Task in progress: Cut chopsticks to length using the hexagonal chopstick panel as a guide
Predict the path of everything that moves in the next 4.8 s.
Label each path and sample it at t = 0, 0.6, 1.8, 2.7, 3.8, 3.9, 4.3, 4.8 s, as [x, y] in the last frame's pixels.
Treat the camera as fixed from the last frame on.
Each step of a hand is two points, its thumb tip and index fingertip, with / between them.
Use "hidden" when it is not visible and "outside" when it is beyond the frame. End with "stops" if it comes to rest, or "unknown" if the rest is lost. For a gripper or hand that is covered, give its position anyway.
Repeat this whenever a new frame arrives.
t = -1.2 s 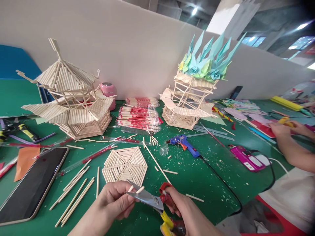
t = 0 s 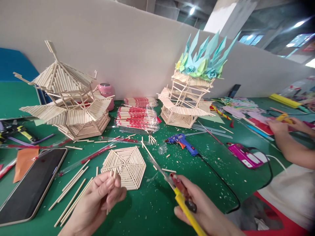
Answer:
red and yellow scissors: [176, 189] [181, 167] [180, 165] [183, 167] hidden hidden [157, 212] [157, 218]
pair of short cut chopsticks: [111, 185] [131, 185] [150, 212] [123, 179] [130, 184] [131, 184] [133, 188] [135, 189]
left hand: [119, 176]/[122, 187] [139, 180]/[136, 197] [156, 211]/[152, 232] [130, 173]/[134, 183] [127, 183]/[132, 180] [128, 185]/[132, 180] [130, 193]/[135, 185] [131, 193]/[137, 187]
right hand: [173, 205]/[169, 188] [184, 169]/[183, 161] [160, 197]/[161, 220] [192, 169]/[187, 164] unknown

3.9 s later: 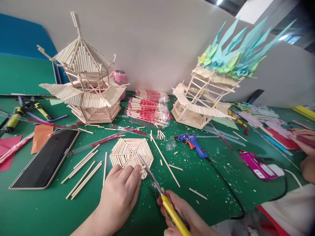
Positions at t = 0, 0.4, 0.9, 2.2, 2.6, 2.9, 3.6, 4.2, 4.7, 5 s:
red and yellow scissors: hidden [164, 204] [165, 210] [195, 171] stops
pair of short cut chopsticks: [141, 174] [144, 177] [146, 178] [138, 176] [141, 187] [136, 182] [143, 181] stops
left hand: [139, 174]/[142, 170] [142, 182]/[147, 175] [143, 182]/[149, 177] [147, 168]/[150, 176] [151, 172]/[155, 181] [146, 167]/[145, 183] [153, 172]/[153, 181] [149, 170]/[151, 178] [149, 173]/[151, 178] [151, 173]/[153, 178]

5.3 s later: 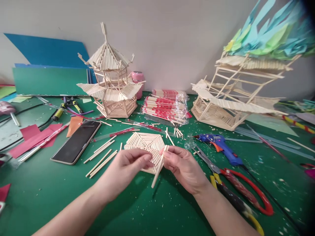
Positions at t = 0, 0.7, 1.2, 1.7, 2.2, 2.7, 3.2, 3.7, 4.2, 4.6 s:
pair of short cut chopsticks: [159, 167] [155, 175] [160, 173] [163, 173] [164, 173] [164, 175] [137, 158] [107, 162] [106, 163] [102, 158]
short cut chopstick: [121, 147] [120, 152] [150, 176] [152, 174] [154, 173] [153, 176] [133, 161] [113, 163] [114, 162] [150, 173]
left hand: [152, 155]/[154, 159] [116, 157]/[113, 165] [154, 167]/[149, 179] [156, 169]/[151, 178] [158, 170]/[155, 177] [162, 168]/[164, 179] [133, 168]/[132, 181] [105, 165]/[109, 167] [111, 165]/[110, 169] [131, 168]/[131, 171]
right hand: [162, 151]/[162, 157] [154, 158]/[155, 165] [156, 157]/[161, 167] [156, 159]/[160, 165] [157, 157]/[161, 163] [156, 159]/[160, 166] [148, 167]/[145, 164] [146, 167]/[143, 168] [145, 170]/[142, 170] [153, 163]/[147, 172]

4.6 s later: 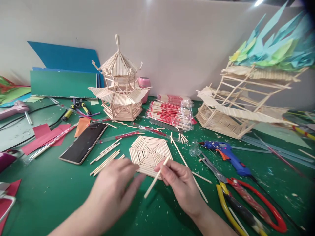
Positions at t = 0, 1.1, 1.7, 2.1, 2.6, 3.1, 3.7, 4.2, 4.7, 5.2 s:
short cut chopstick: [157, 177] [160, 169] [157, 171] [151, 178] [123, 166] [123, 162] stops
left hand: [138, 170]/[137, 174] [112, 159]/[107, 162] [124, 166]/[121, 170] [140, 186]/[143, 194] [116, 171]/[111, 177] [117, 171]/[112, 176] stops
right hand: [160, 167]/[154, 175] [162, 161]/[158, 170] [158, 166]/[156, 179] [149, 179]/[141, 180] [151, 176]/[144, 179] [165, 159]/[158, 160] [146, 155]/[147, 142] [155, 152]/[157, 144] [162, 163]/[158, 155] [158, 169]/[151, 163]

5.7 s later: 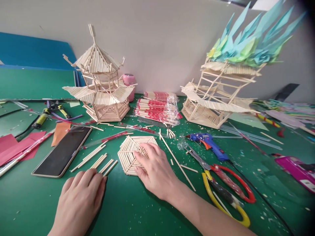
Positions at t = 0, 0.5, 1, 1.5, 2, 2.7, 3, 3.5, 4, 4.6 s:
short cut chopstick: [108, 170] [108, 170] [121, 168] [159, 174] [144, 165] [152, 165] [158, 160] [151, 159] [153, 162] [155, 161]
long wooden chopstick: [177, 161] [177, 161] [177, 161] [177, 161] [176, 160] [159, 190] [162, 184] [156, 184] [159, 186] [161, 187]
left hand: [105, 178]/[102, 181] [100, 174]/[97, 178] [113, 181]/[115, 182] [157, 169]/[160, 178] [145, 168]/[148, 177] [151, 153]/[150, 158] [155, 151]/[153, 159] [149, 152]/[147, 159] [153, 154]/[156, 161] [154, 155]/[156, 167]
right hand: [137, 166]/[133, 154] [152, 166]/[144, 162] [152, 173]/[145, 161] [156, 164]/[148, 169] [170, 146]/[169, 147] [153, 176]/[149, 177] [157, 175]/[152, 180] [152, 176]/[146, 183] [150, 175]/[154, 188] [150, 172]/[155, 186]

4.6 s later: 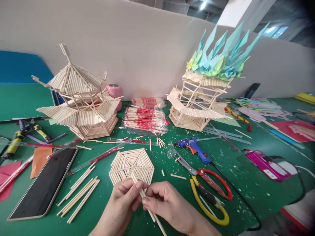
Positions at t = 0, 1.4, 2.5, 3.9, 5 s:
long wooden chopstick: [153, 211] [158, 217] [156, 215] [211, 194] [148, 171]
left hand: [143, 182]/[146, 191] [143, 182]/[147, 184] [145, 182]/[147, 193] [157, 210]/[160, 219] [153, 186]/[158, 195]
right hand: [141, 200]/[147, 212] [145, 195]/[147, 212] [146, 195]/[149, 212] [163, 199]/[164, 206] [146, 180]/[152, 196]

